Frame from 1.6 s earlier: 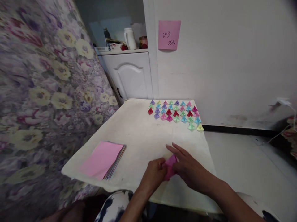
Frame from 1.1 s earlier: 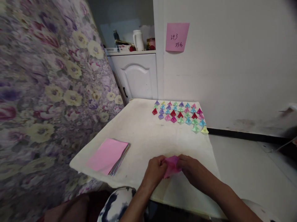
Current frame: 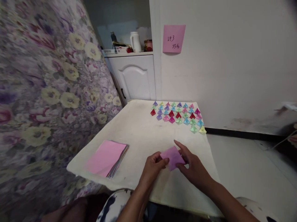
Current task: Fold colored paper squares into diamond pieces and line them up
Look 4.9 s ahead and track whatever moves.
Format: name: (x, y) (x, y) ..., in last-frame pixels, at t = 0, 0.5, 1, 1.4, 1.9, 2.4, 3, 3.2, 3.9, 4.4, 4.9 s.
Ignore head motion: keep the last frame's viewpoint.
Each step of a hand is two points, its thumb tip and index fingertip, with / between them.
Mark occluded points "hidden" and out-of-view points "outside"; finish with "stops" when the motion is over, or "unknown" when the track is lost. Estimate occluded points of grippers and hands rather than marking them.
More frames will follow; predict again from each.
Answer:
left hand: (170, 159)/(168, 162) (177, 162)/(174, 161) (170, 156)/(171, 164) (172, 159)/(173, 163) (172, 159)/(173, 157) (173, 159)/(172, 155) (174, 159)/(173, 155) (173, 160)/(173, 156) (175, 160)/(175, 156) (177, 162)/(177, 157) (175, 159)/(176, 161)
right hand: (180, 164)/(175, 142) (174, 160)/(174, 158) (174, 160)/(176, 162) (175, 159)/(178, 162) (180, 157)/(178, 150) (181, 156)/(178, 152) (180, 156)/(178, 151) (179, 158)/(177, 155) (180, 157)/(177, 150) (181, 157)/(179, 151) (178, 158)/(178, 158)

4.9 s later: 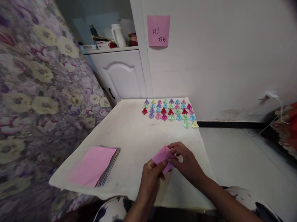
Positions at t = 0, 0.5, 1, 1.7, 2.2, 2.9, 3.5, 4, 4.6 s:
folded pink paper piece: (163, 157) (161, 158) (161, 158) (161, 159) (160, 158) (164, 158) (163, 155) (169, 160) (169, 164)
left hand: (167, 160)/(168, 162) (161, 160)/(164, 164) (152, 153)/(164, 155) (162, 158)/(165, 158) (163, 159)/(163, 158) (158, 156)/(164, 160) (165, 160)/(166, 160) (169, 164)/(171, 160) (169, 165)/(166, 159)
right hand: (171, 158)/(170, 158) (171, 161)/(163, 161) (172, 162)/(162, 162) (172, 163)/(165, 167) (169, 160)/(167, 156) (166, 162)/(171, 162) (166, 162)/(170, 164) (169, 154)/(170, 159) (167, 158)/(164, 159)

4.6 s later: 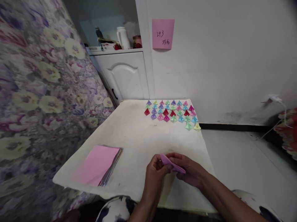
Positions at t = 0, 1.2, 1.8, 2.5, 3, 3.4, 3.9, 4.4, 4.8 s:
folded pink paper piece: (172, 164) (167, 161) (168, 164) (168, 161) (165, 158) stops
left hand: (173, 165)/(170, 160) (166, 160)/(167, 164) (165, 159)/(165, 160) (171, 163)/(170, 165) (168, 159)/(168, 158) (167, 159)/(168, 159) stops
right hand: (170, 159)/(168, 159) (169, 159)/(170, 162) (169, 165)/(172, 166) (170, 161)/(172, 163) (172, 155)/(174, 157) (172, 158)/(170, 158) (172, 158)/(168, 159) (173, 159)/(170, 160) (173, 161)/(172, 161)

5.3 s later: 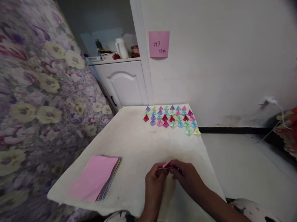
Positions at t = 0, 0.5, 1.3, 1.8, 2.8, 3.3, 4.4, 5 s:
folded pink paper piece: (167, 166) (170, 163) (169, 176) (170, 179) (168, 169) (170, 170) (173, 175) (168, 170)
left hand: (168, 169)/(169, 165) (166, 168)/(169, 160) (168, 177)/(169, 178) (169, 175)/(170, 181) (169, 169)/(170, 171) (172, 172)/(172, 175) (173, 172)/(175, 179) (172, 174)/(173, 177)
right hand: (172, 169)/(166, 169) (172, 170)/(170, 172) (175, 181)/(174, 184) (173, 174)/(174, 179) (169, 168)/(170, 162) (170, 168)/(170, 169) (171, 167)/(174, 172) (172, 167)/(172, 162)

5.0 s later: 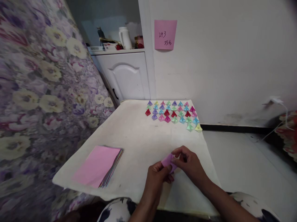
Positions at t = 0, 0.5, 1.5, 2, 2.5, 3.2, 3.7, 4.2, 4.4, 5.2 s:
left hand: (173, 166)/(173, 169) (173, 166)/(175, 170) (170, 164)/(171, 166) (170, 164)/(171, 166) (169, 163)/(170, 166) (168, 161)/(173, 166) (169, 163)/(173, 166) (165, 163)/(171, 163) (165, 160)/(171, 164) (172, 166)/(174, 164)
right hand: (173, 159)/(173, 155) (172, 161)/(175, 162) (173, 163)/(172, 163) (173, 165)/(174, 164) (172, 163)/(173, 162) (171, 161)/(172, 164) (172, 164)/(167, 164) (176, 170)/(164, 163) (177, 171)/(166, 165) (171, 163)/(174, 165)

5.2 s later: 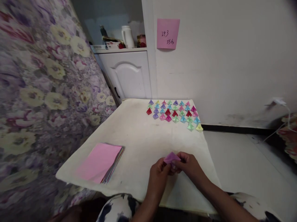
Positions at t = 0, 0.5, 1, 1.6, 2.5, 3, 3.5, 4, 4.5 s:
folded pink paper piece: (172, 159) (173, 158) (173, 157) (170, 158) (166, 158) (168, 160) (177, 167) stops
left hand: (173, 163)/(174, 162) (171, 164)/(173, 166) (173, 166)/(171, 168) (169, 161)/(169, 164) (169, 162)/(169, 162) (171, 163)/(171, 164) (179, 170)/(178, 172) (179, 171)/(177, 171) (177, 170)/(174, 169)

